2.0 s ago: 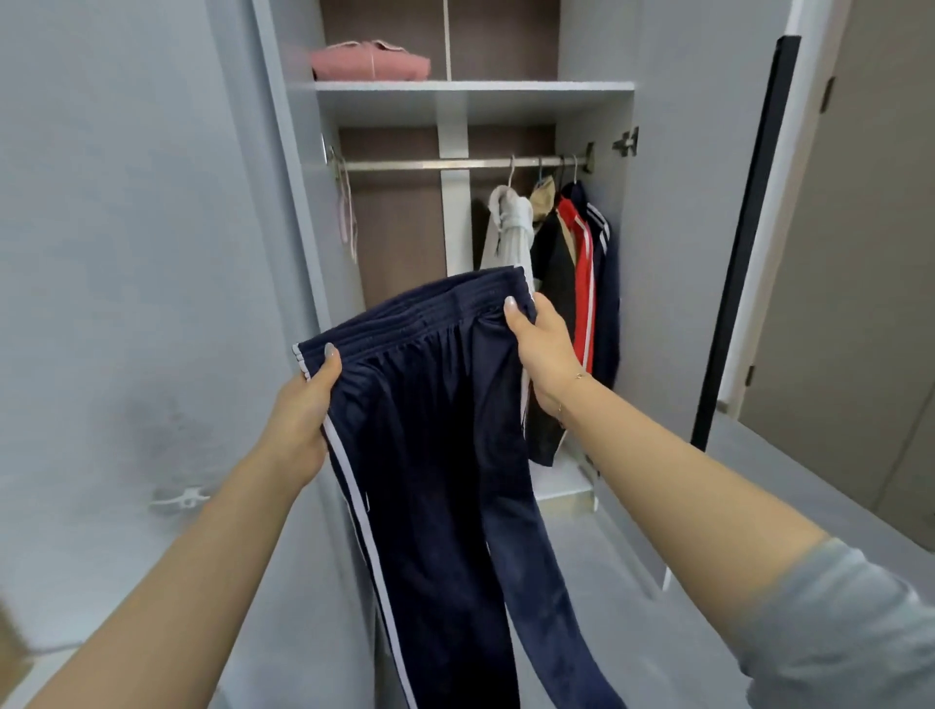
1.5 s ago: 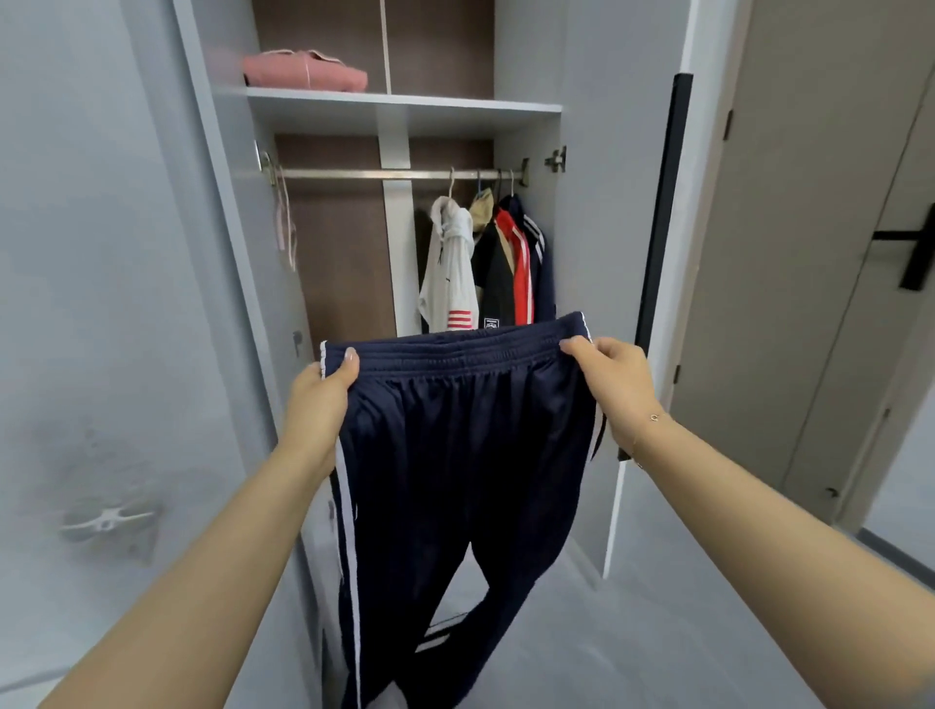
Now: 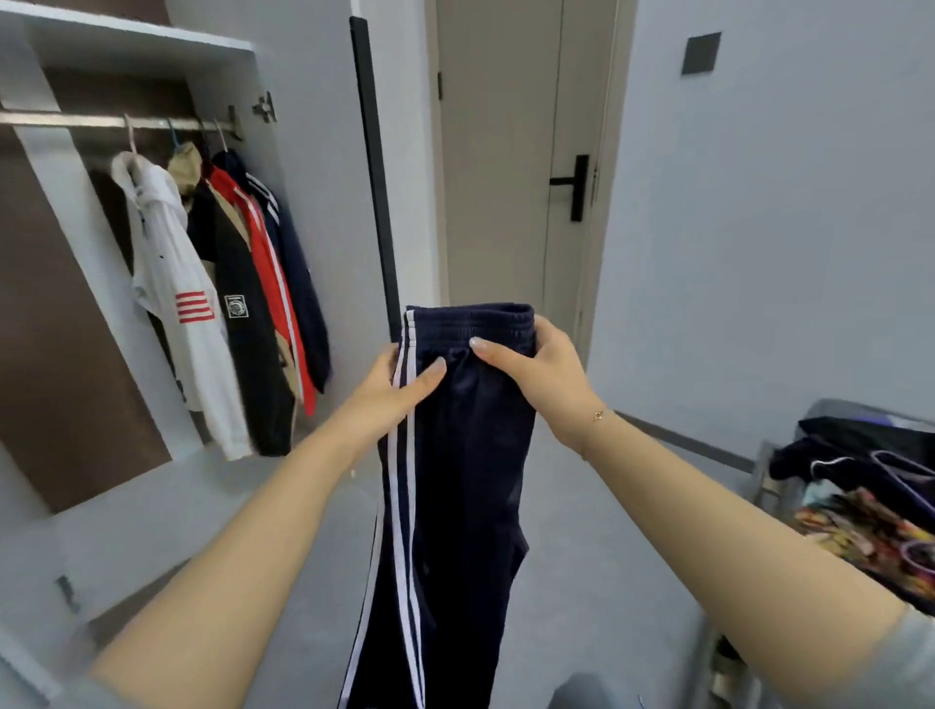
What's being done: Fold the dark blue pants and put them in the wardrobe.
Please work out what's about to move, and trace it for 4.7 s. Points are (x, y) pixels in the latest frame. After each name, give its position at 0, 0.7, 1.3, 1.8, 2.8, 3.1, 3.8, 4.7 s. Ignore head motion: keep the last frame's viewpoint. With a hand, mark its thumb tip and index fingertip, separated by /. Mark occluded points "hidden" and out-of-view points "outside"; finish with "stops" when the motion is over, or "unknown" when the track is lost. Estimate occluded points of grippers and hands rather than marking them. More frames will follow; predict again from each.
dark blue pants with white stripes: (450, 512) (871, 622) outside outside outside outside outside outside
left hand: (445, 357)/(433, 346) outside outside outside (726, 693)/(721, 698) (707, 639)/(718, 637) (730, 676)/(746, 671) outside
right hand: (475, 341)/(483, 325) outside outside outside outside outside outside outside

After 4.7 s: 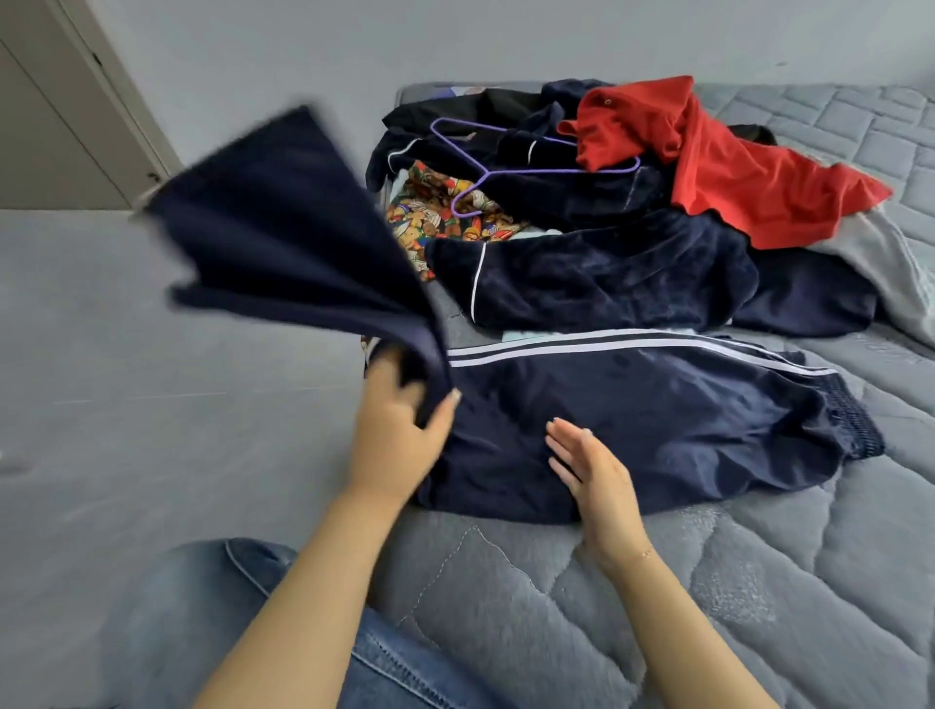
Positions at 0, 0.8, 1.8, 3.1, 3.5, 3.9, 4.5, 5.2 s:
dark blue pants with white stripes: (504, 424) (568, 428) (565, 426) (588, 411) (630, 423) (642, 422) (600, 424) (541, 423)
left hand: (452, 394)/(441, 375) (525, 501)/(549, 462) (435, 368)/(439, 348) (512, 481)/(515, 397) (571, 496)/(577, 436) (646, 454)/(649, 405) (460, 417)/(471, 415) (496, 446)/(469, 425)
right hand: (579, 435)/(551, 422) (704, 393)/(724, 377) (666, 410)/(669, 405) (702, 357)/(684, 348) (804, 401)/(818, 400) (816, 438)/(818, 449) (711, 367)/(730, 351) (552, 485)/(534, 442)

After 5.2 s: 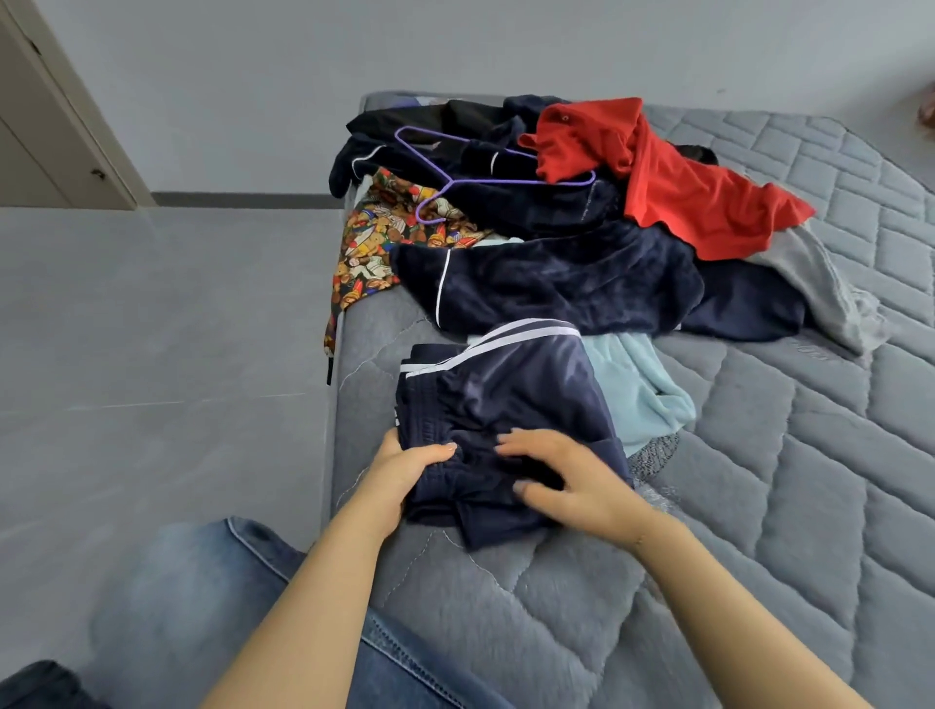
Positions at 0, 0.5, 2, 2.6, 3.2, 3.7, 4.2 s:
dark blue pants with white stripes: (504, 424) (364, 391) hidden hidden hidden hidden hidden
left hand: (460, 448)/(434, 429) (345, 398)/(372, 341) unknown
right hand: (515, 484)/(497, 442) (420, 371)/(412, 229) unknown

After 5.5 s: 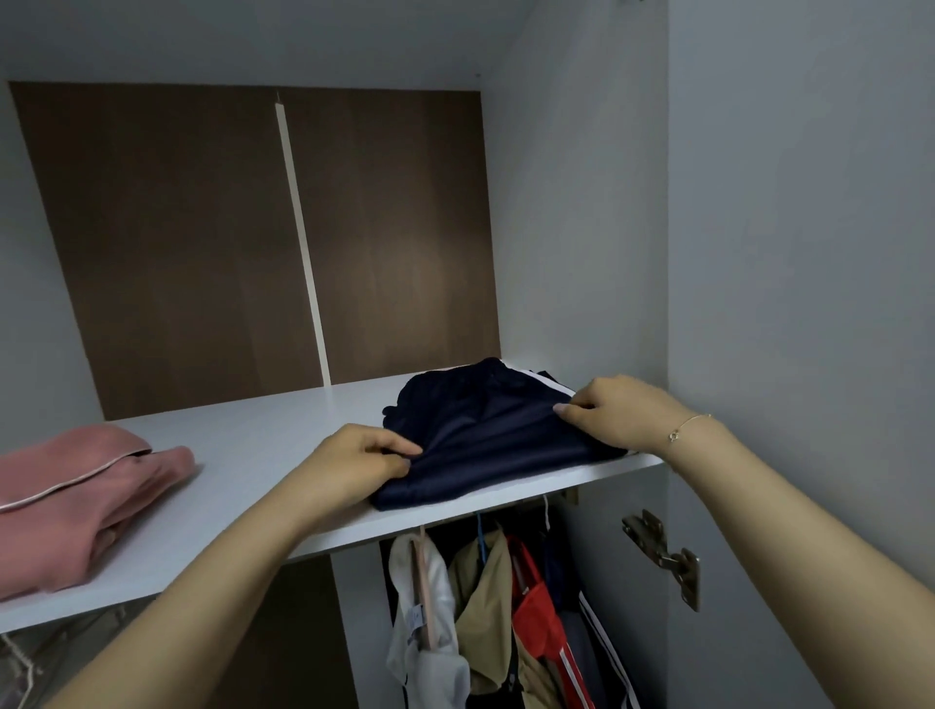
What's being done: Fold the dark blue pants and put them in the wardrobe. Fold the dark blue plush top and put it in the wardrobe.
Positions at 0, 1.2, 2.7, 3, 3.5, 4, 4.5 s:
dark blue pants with white stripes: (489, 431) (528, 427) hidden hidden hidden hidden hidden
left hand: (410, 462)/(430, 454) (489, 468)/(509, 434) unknown
right hand: (553, 405)/(584, 437) (597, 464)/(572, 440) unknown

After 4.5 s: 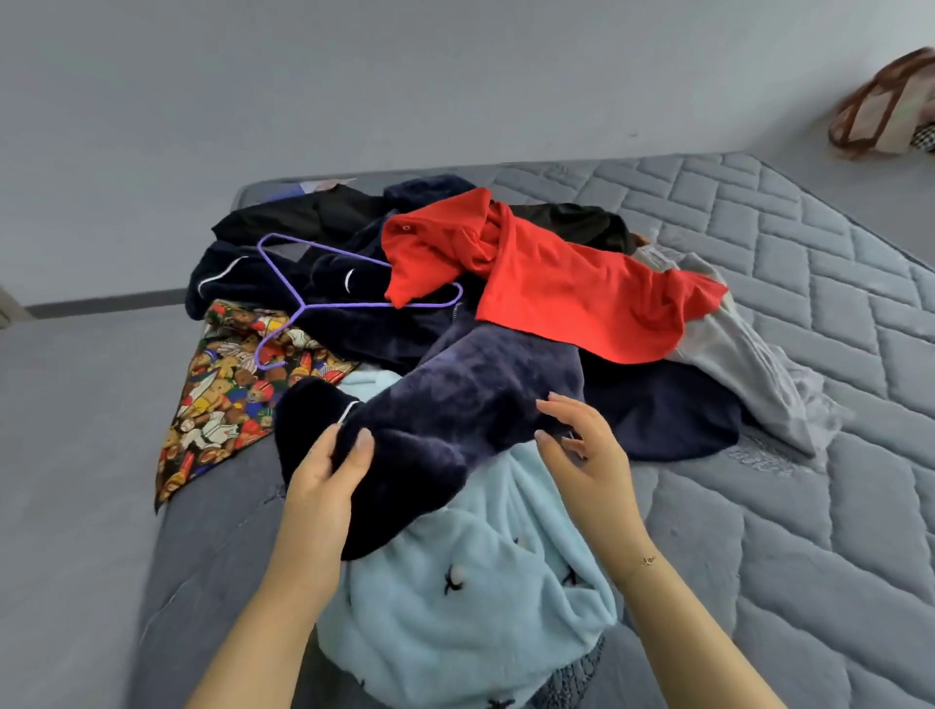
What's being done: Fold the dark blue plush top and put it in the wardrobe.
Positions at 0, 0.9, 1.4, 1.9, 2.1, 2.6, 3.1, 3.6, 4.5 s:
dark blue plush top: (446, 395) (335, 566) (337, 567) (403, 471) (399, 482) (377, 505) (260, 499) (229, 513) outside
red shirt: (544, 278) (544, 278) (446, 473) (677, 499) (652, 484) stops
purple clothes hanger: (330, 287) (330, 287) (330, 287) (330, 287) (330, 287) (310, 319) (453, 284) (484, 311) (484, 311)
left hand: (372, 430)/(387, 412) (169, 513)/(214, 502) (306, 549)/(272, 502) (373, 563)/(321, 500) (379, 553)/(359, 494) (352, 545)/(334, 503) (76, 541)/(66, 525) (62, 554)/(54, 530) outside
right hand: (538, 436)/(534, 407) (333, 617)/(317, 543) (433, 466)/(414, 408) (593, 490)/(581, 442) (501, 475)/(473, 457) (315, 450)/(322, 431) (505, 378)/(499, 380) (316, 497)/(343, 444) outside

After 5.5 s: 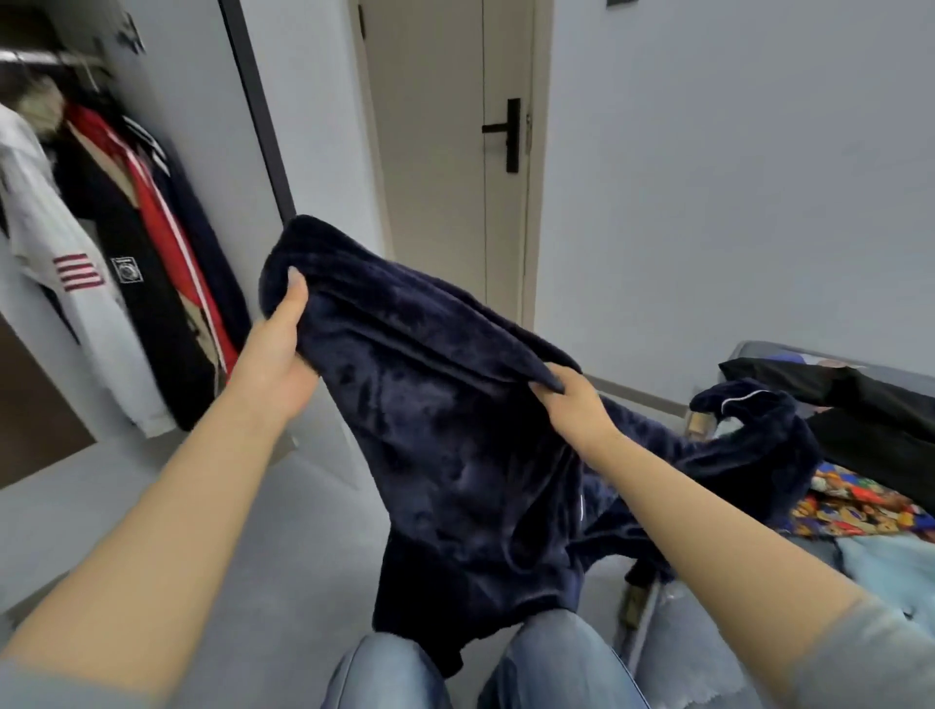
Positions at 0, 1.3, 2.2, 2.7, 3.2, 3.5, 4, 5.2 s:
dark blue plush top: (482, 446) (645, 642) (590, 609) (744, 501) outside outside (910, 626) (927, 692)
left hand: (302, 266)/(333, 268) (741, 587)/(751, 589) (508, 576)/(495, 583) (781, 237)/(708, 239) outside outside outside outside
right hand: (538, 386)/(521, 389) (793, 523)/(786, 528) (661, 582)/(638, 558) outside outside outside outside outside

